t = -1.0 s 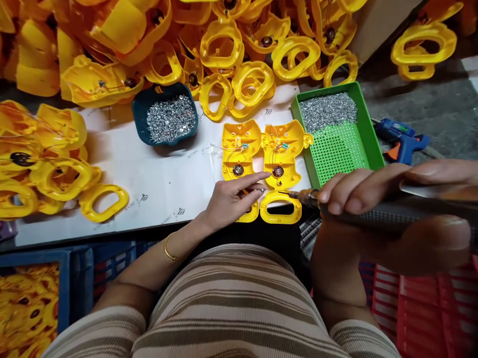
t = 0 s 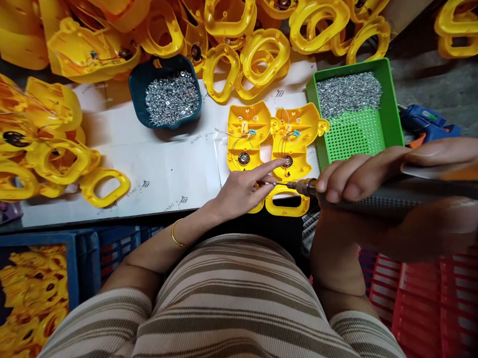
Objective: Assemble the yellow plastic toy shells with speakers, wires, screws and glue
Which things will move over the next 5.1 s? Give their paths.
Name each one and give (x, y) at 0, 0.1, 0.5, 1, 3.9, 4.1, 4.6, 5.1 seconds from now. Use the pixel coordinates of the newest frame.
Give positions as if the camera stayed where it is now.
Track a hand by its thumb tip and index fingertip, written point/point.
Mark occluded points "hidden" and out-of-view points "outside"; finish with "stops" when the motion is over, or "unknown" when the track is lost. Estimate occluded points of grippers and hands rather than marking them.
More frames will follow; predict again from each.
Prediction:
electric screwdriver: (396, 196) (391, 195) (383, 192) (427, 162) (422, 209) (414, 206) (396, 201) (383, 202)
left hand: (271, 184)/(286, 161) (272, 184)/(286, 161) (272, 185)/(289, 162) (288, 204)/(291, 184) (270, 194)/(277, 189) (271, 194)/(279, 189) (276, 199)/(279, 195) (274, 194)/(277, 194)

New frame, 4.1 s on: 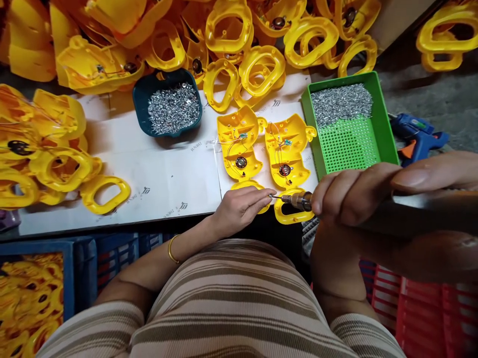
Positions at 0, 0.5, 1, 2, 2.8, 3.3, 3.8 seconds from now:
electric screwdriver: (396, 212) (381, 207) (371, 208) (383, 177) (357, 161) (380, 145) (398, 192)
left hand: (269, 200)/(276, 195) (274, 204)/(277, 200) (272, 199)/(275, 200) (286, 215)/(284, 204) (288, 216)/(290, 212) (289, 219)/(290, 214) (235, 159)/(227, 136)

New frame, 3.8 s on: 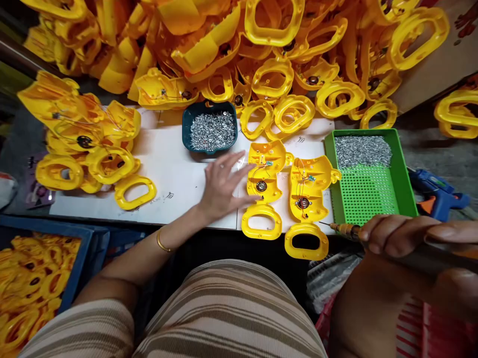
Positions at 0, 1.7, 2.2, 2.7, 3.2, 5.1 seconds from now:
electric screwdriver: (418, 254) (351, 236) (348, 234) (336, 228) (341, 199) (360, 200)
left hand: (256, 185)/(253, 163) (271, 218)/(274, 209) (269, 219)/(275, 221) (265, 216)/(265, 222) (270, 217)/(264, 206) (228, 138)/(212, 130)
right hand: (438, 261)/(431, 236) (403, 277)/(351, 219) (431, 287)/(350, 219) (364, 263)/(322, 208) (334, 204)/(325, 178) (372, 206)/(358, 183)

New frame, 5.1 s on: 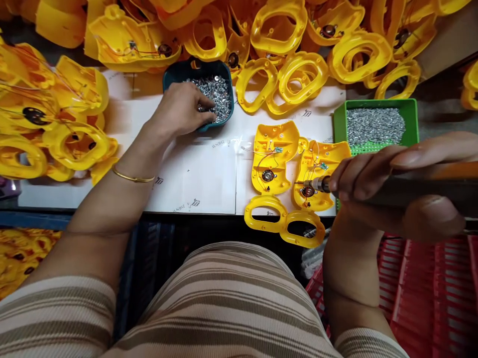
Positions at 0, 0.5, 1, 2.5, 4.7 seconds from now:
electric screwdriver: (407, 189) (385, 184) hidden (342, 177) outside
yellow toy shell with speaker: (270, 174) (270, 174) (270, 174) (266, 173) (259, 152)
yellow toy shell with speaker: (311, 189) (311, 189) (311, 189) (311, 189) (333, 200)
left hand: (223, 112)/(204, 102) (218, 95)/(209, 91) (270, 191)/(268, 183) (275, 229)/(280, 203) (272, 235)/(308, 229)
right hand: (424, 197)/(410, 166) (400, 187)/(384, 159) unknown

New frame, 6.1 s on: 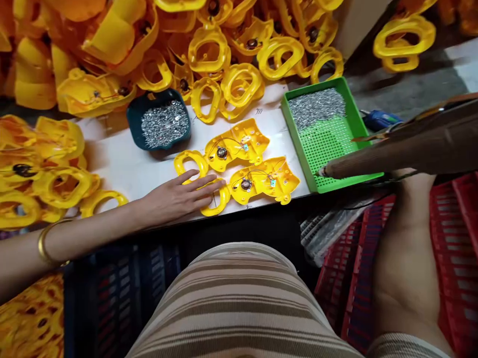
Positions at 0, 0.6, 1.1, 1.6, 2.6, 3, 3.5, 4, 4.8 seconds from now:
blue hot glue gun: (382, 121) (381, 187) (381, 241) (352, 221) (341, 215) (342, 215) (341, 215) (340, 215) (344, 189)
yellow toy shell with speaker: (247, 184) (245, 184) (246, 187) (247, 190) (243, 191) (242, 191) (242, 191) (241, 191) (248, 189)
left hand: (199, 198)/(216, 200) (235, 207)/(233, 171) (235, 202)/(237, 174) (292, 212)/(285, 166) (290, 210)/(284, 167) (289, 211)/(284, 168) (289, 210)/(285, 168) (289, 210)/(286, 168) (273, 167)/(262, 129)

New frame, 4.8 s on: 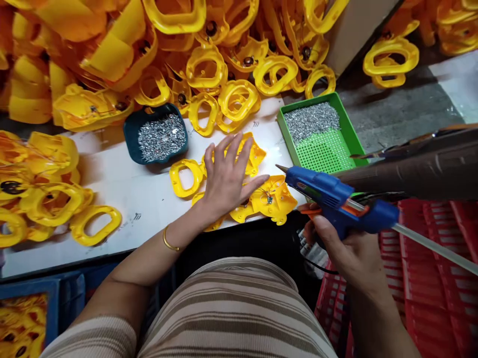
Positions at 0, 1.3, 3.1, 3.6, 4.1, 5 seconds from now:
blue hot glue gun: (340, 202) (305, 172) outside (442, 208) (375, 142) (375, 142)
yellow toy shell with speaker: (246, 203) (246, 203) (246, 203) (246, 203) (246, 203) (236, 206)
left hand: (269, 180)/(257, 142) (264, 171)/(253, 133) (264, 172)/(252, 135) (242, 203)/(230, 170) (235, 210)/(233, 187) (248, 209)/(253, 194)
right hand: (313, 213)/(307, 222) (288, 184)/(290, 187) (458, 271)/(384, 239) unknown

